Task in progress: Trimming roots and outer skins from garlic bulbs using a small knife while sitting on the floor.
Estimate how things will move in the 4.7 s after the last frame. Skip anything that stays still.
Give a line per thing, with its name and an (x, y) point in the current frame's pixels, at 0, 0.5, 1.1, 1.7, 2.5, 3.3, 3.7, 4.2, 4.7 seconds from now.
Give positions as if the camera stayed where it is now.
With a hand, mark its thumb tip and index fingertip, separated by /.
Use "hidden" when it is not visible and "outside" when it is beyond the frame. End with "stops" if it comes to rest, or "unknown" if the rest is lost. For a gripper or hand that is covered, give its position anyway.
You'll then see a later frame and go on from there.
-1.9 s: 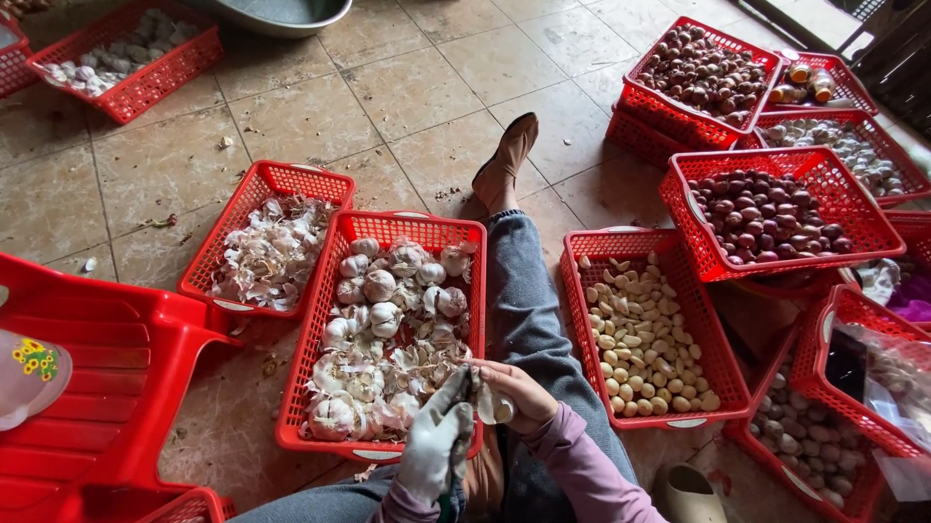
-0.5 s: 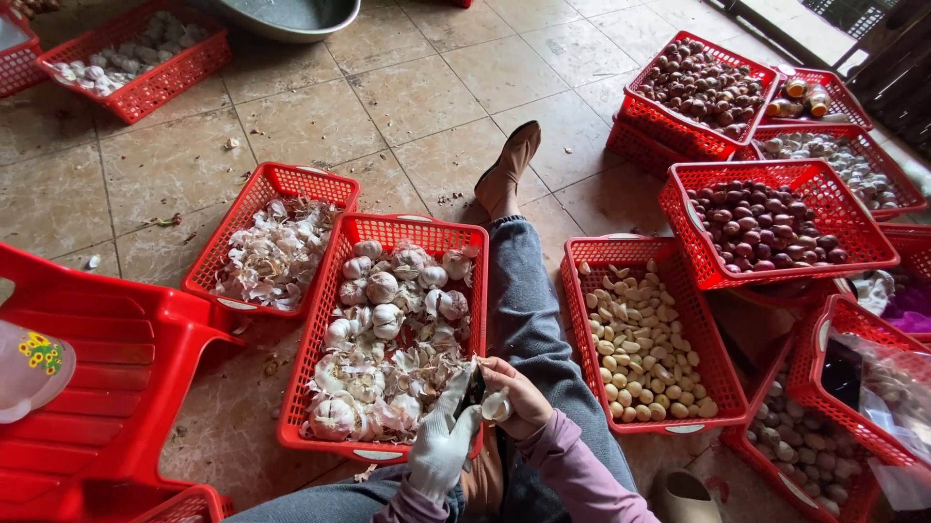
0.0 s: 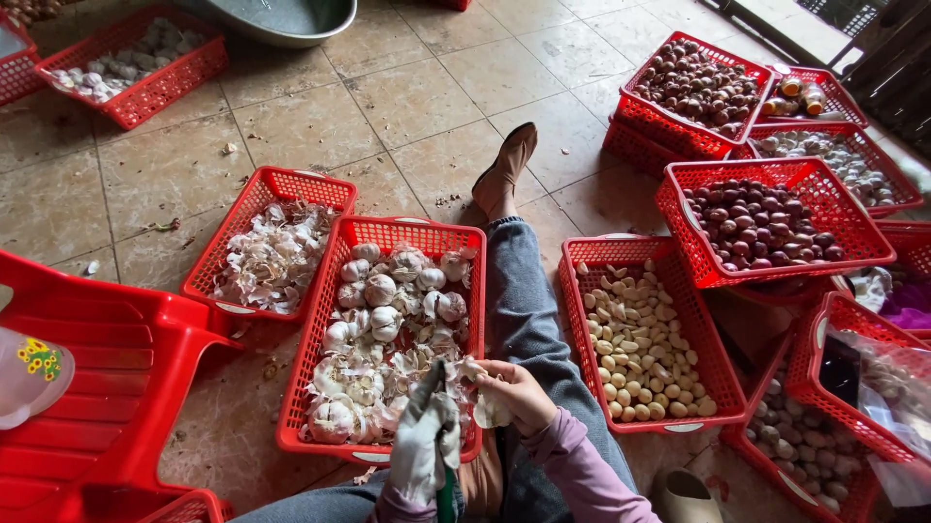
small green-handled knife: (441, 433) (424, 436) (463, 439) (464, 443) (449, 444) (448, 437) (446, 441) (464, 413) (441, 435)
partly peeled garlic bulb: (490, 405) (560, 364) (478, 365) (477, 372) (488, 400) stops
peeled garlic clove: (471, 369) (575, 313) hidden hidden hidden hidden hidden hidden hidden
left hand: (442, 397)/(445, 359) (414, 391)/(411, 367) (476, 418)/(470, 366) (467, 405)/(466, 371) (455, 405)/(456, 367) (444, 400)/(456, 380) (444, 399)/(456, 380) (472, 419)/(467, 371) (450, 399)/(438, 360)
right hand: (477, 380)/(464, 365) (577, 338)/(552, 315) (494, 378)/(470, 349) (487, 391)/(471, 356) (475, 375)/(465, 370) (475, 379)/(468, 378) (475, 392)/(465, 383) (484, 371)/(465, 361) (484, 375)/(463, 360)

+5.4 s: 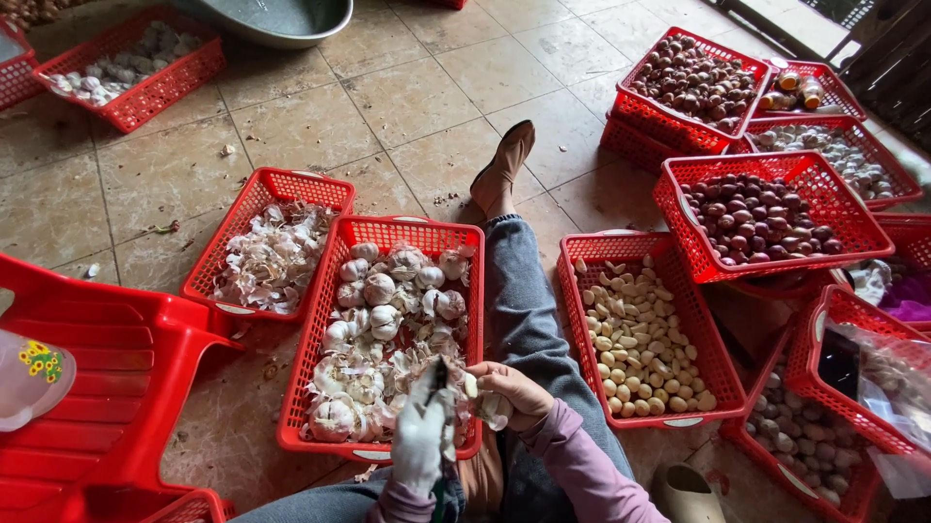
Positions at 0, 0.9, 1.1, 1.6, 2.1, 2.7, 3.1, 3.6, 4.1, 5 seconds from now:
small green-handled knife: (439, 433) (446, 435) (438, 433) (445, 435) (462, 440) (461, 443) (451, 433) (461, 416) (447, 437) (453, 427)
partly peeled garlic bulb: (493, 407) (494, 402) (503, 396) (501, 352) (485, 369) (470, 373) (480, 377) (489, 392) (483, 400) (488, 394)
peeled garlic clove: (471, 385) (472, 375) (481, 362) hidden hidden hidden hidden hidden hidden hidden
left hand: (444, 397)/(438, 357) (441, 398)/(444, 366) (432, 396)/(434, 362) (454, 402)/(445, 361) (478, 420)/(480, 366) (445, 399)/(458, 404) (451, 401)/(464, 373) (469, 413)/(464, 363) (442, 399)/(451, 374) (466, 414)/(453, 359)
right hand: (482, 382)/(468, 373) (479, 382)/(471, 367) (493, 368)/(477, 352) (518, 363)/(503, 333) (497, 375)/(473, 349) (475, 381)/(461, 362) (470, 375)/(464, 357) (481, 367)/(468, 360) (477, 381)/(464, 376) (484, 370)/(467, 360)

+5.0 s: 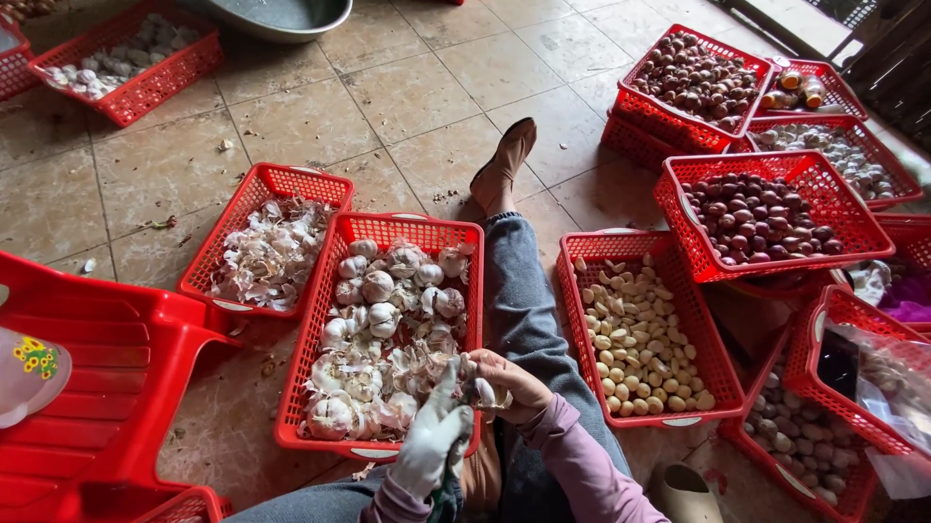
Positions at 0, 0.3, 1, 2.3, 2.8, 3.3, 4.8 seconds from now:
small green-handled knife: (452, 426) (464, 407) (465, 406) (437, 429) (472, 406) (438, 428) (426, 427)
peeled garlic clove: hidden hidden hidden (468, 372) (471, 376) (473, 381) (485, 363)
left hand: (465, 413)/(452, 358) (469, 413)/(465, 367) (464, 408)/(456, 364) (446, 398)/(432, 351) (475, 417)/(469, 367) (445, 397)/(440, 360) (422, 393)/(418, 355)

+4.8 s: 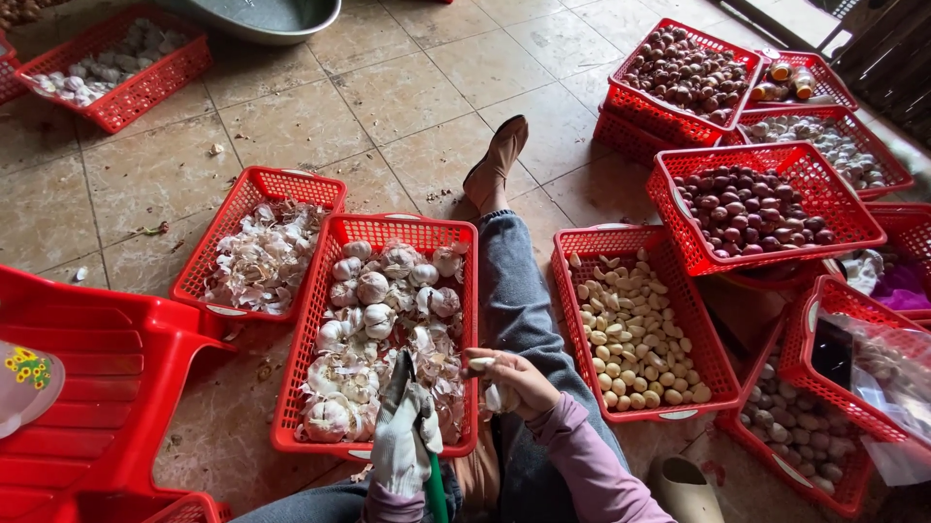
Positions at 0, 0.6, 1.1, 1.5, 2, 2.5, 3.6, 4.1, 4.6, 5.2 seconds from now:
small green-handled knife: (422, 430) (435, 431) (457, 437) (449, 439) (444, 441) (444, 438) (444, 435) (433, 426) (427, 433) (452, 409)
partly peeled garlic bulb: (500, 395) (493, 352) (476, 365) (466, 368) (475, 382) (480, 380) (473, 391) (489, 409) (493, 407) (497, 406)
left hand: (417, 396)/(412, 358) (443, 397)/(428, 355) (466, 408)/(460, 368) (435, 395)/(435, 364) (450, 399)/(457, 369) (454, 399)/(455, 362) (440, 395)/(450, 366) (432, 395)/(429, 359) (420, 387)/(425, 355) (455, 403)/(445, 361)
right hand: (489, 364)/(469, 348) (505, 363)/(492, 327) (482, 380)/(464, 361) (464, 380)/(454, 353) (461, 378)/(454, 362) (467, 374)/(462, 364) (471, 365)/(459, 366) (471, 372)/(468, 380) (470, 385)/(449, 363) (472, 372)/(452, 368)

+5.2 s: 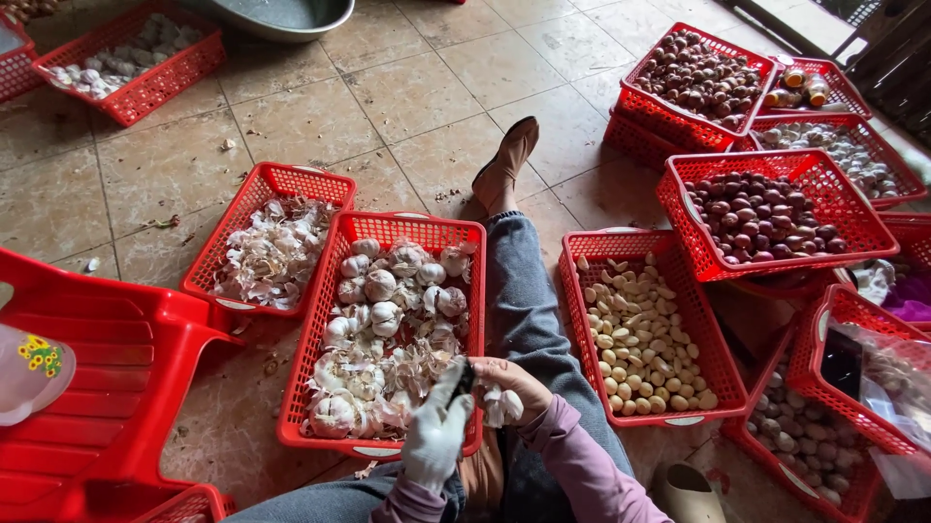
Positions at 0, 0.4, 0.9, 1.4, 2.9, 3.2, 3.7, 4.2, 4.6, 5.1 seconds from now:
small green-handled knife: (457, 407) (465, 414) (451, 437) (463, 426) (438, 427) (437, 426) (454, 432) (445, 432) (456, 434) (458, 434)
partly peeled garlic bulb: (502, 405) (505, 402) (499, 407) (500, 406) (494, 414) (500, 402) (501, 368) (469, 367) stops
left hand: (460, 401)/(451, 359) (467, 409)/(464, 362) (461, 405)/(462, 363) (472, 409)/(471, 366) (430, 387)/(423, 354) (441, 392)/(427, 352) (464, 407)/(457, 358) (441, 396)/(440, 356) (470, 412)/(466, 366) (469, 407)/(463, 366)
right hand: (478, 371)/(457, 366) (486, 367)/(465, 354) (482, 373)/(467, 350) (483, 367)/(467, 354) (475, 382)/(463, 368) (488, 364)/(477, 357) (523, 337)/(502, 336) (479, 375)/(462, 343) (482, 374)/(465, 351) (476, 384)/(465, 357)

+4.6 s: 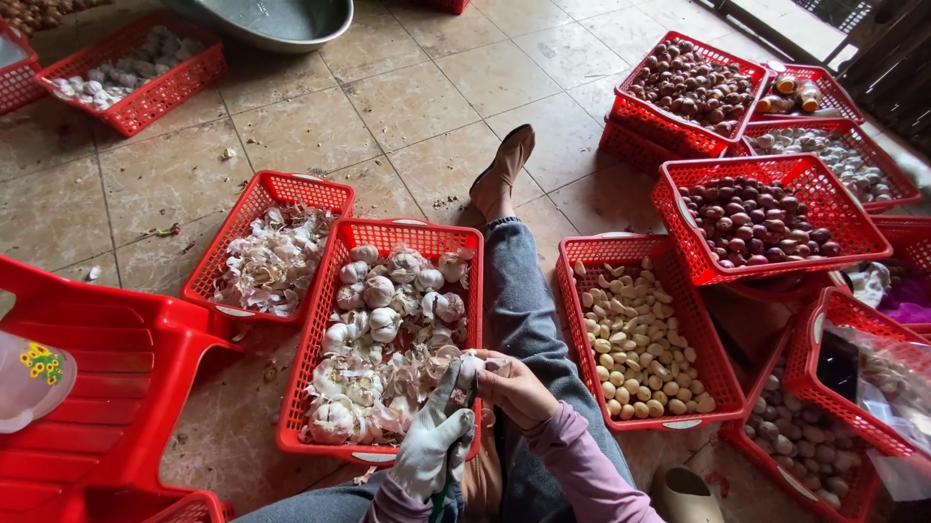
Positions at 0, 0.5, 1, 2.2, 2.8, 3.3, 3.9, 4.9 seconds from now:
small green-handled knife: (455, 436) (457, 436) (453, 442) (451, 435) (446, 442) (456, 436) (431, 435) (438, 415)
left hand: (469, 413)/(465, 367) (468, 408)/(461, 368) (460, 398)/(457, 372) (445, 392)/(448, 373) (457, 403)/(462, 375) (465, 405)/(456, 374) (415, 392)/(427, 405) (470, 405)/(423, 351)
right hand: (481, 376)/(463, 353) (475, 385)/(464, 359) (463, 375)/(448, 357) (475, 372)/(464, 355) (475, 375)/(458, 352) (471, 379)/(457, 365) (469, 375)/(469, 356) (459, 391)/(449, 359)

